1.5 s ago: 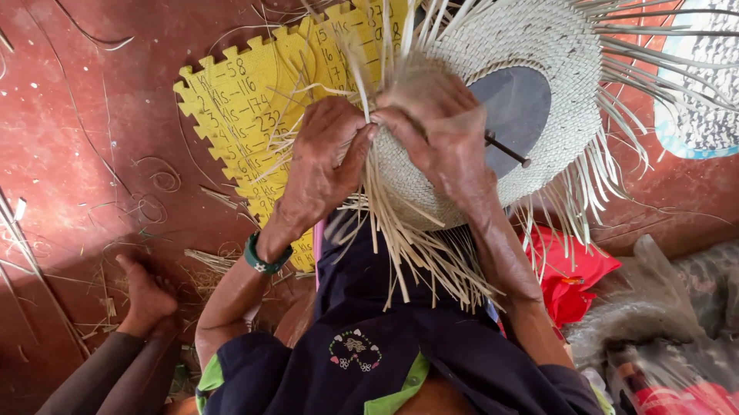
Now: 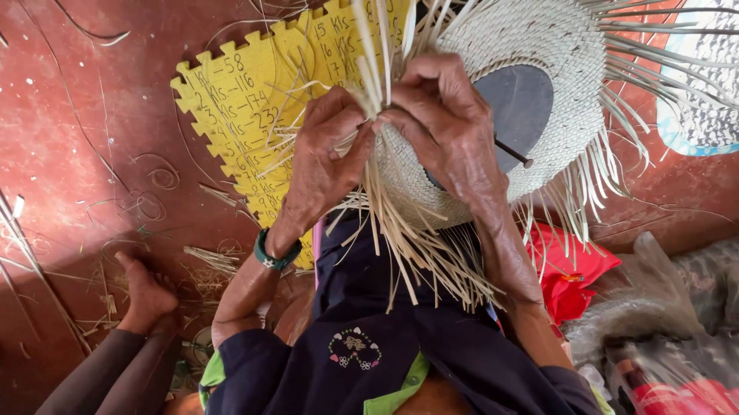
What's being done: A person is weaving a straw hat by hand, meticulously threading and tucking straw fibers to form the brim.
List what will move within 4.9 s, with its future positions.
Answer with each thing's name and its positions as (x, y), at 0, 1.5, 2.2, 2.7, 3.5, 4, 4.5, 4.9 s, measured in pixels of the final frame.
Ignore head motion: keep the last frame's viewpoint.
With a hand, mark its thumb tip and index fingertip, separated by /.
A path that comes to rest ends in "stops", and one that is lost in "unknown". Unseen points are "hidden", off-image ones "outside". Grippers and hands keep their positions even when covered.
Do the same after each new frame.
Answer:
partly woven straw hat with gray center disc: (499, 122) (499, 125) (493, 128) (487, 128) (492, 148) (503, 137) (490, 130) (500, 121)
left hand: (384, 123)/(386, 98) (378, 109)/(384, 124) (393, 125)/(396, 129) (405, 117)/(412, 136) (469, 154)/(447, 169) (442, 136)/(417, 168) (426, 121)/(402, 155) (464, 124)/(437, 104)
right hand: (379, 104)/(393, 84) (378, 132)/(370, 120) (395, 190)/(376, 176) (377, 323)/(356, 273) (622, 325)/(593, 302) (614, 311)/(592, 300) (568, 292)/(552, 279) (545, 274)/(529, 263)

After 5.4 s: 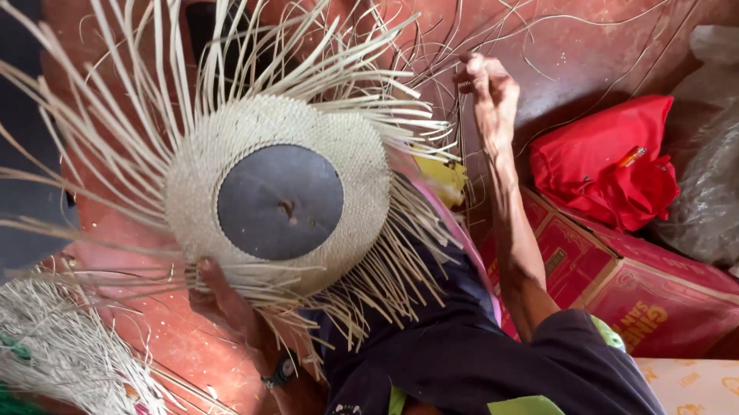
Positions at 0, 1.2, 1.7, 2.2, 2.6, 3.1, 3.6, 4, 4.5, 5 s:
partly woven straw hat with gray center disc: (279, 202) (279, 200) (286, 199) (277, 204) (270, 216) stops
single long straw strand: (577, 20) (577, 20) (557, 46) (551, 54) (499, 123) (252, 297) (214, 307) (214, 294) (207, 299) (205, 325)
left hand: (204, 262)/(213, 265) (200, 240)/(199, 250) (201, 244)/(221, 246) (179, 296)/(159, 278) outside outside outside outside outside (168, 413)/outside
right hand: (473, 66)/(463, 70) (468, 19)/outside (464, 67)/(469, 43) (499, 67)/(492, 66) (413, 234)/(419, 234) (198, 408)/(227, 378) outside (139, 413)/(147, 403) outside outside

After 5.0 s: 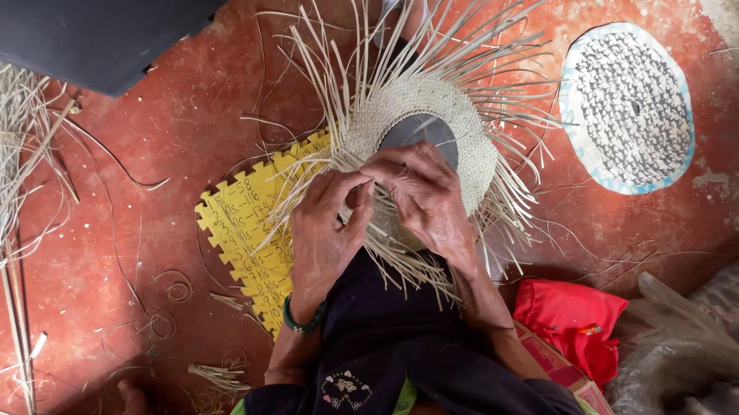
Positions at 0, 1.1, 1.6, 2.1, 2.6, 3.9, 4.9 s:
single long straw strand: (372, 173) (375, 190) (395, 199) (374, 224) (360, 172) (393, 195) (363, 149)
left hand: (363, 186)/(370, 183) (362, 201)/(370, 205) (384, 244)/(388, 237) (302, 352)/(305, 366) (331, 197)/(336, 197) (355, 281)/(378, 293) (342, 193)/(303, 149)
right hand: (376, 173)/(360, 170) (377, 180)/(367, 184) (401, 145)/(393, 147) (427, 117)/(417, 115) (384, 160)/(380, 144) (423, 127)/(417, 126) (403, 138)/(402, 136)

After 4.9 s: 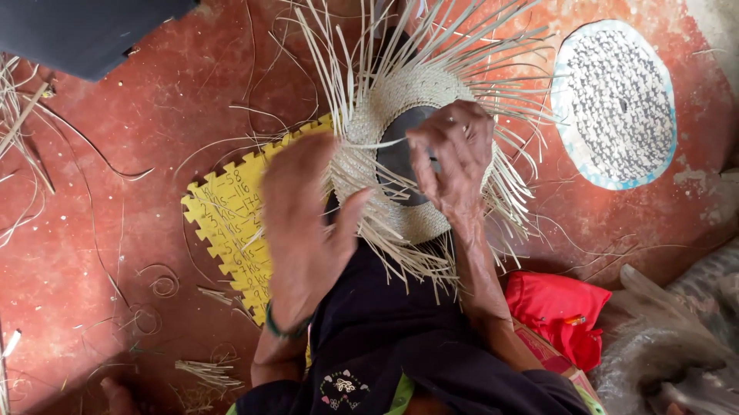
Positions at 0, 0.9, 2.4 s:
single long straw strand: (379, 145) (460, 167) (441, 141)
left hand: (359, 191)/(318, 144) (442, 184)/(457, 176) (410, 178)/(418, 171)
right hand: (418, 134)/(417, 132) (453, 176)/(474, 133) (437, 153)/(428, 150)

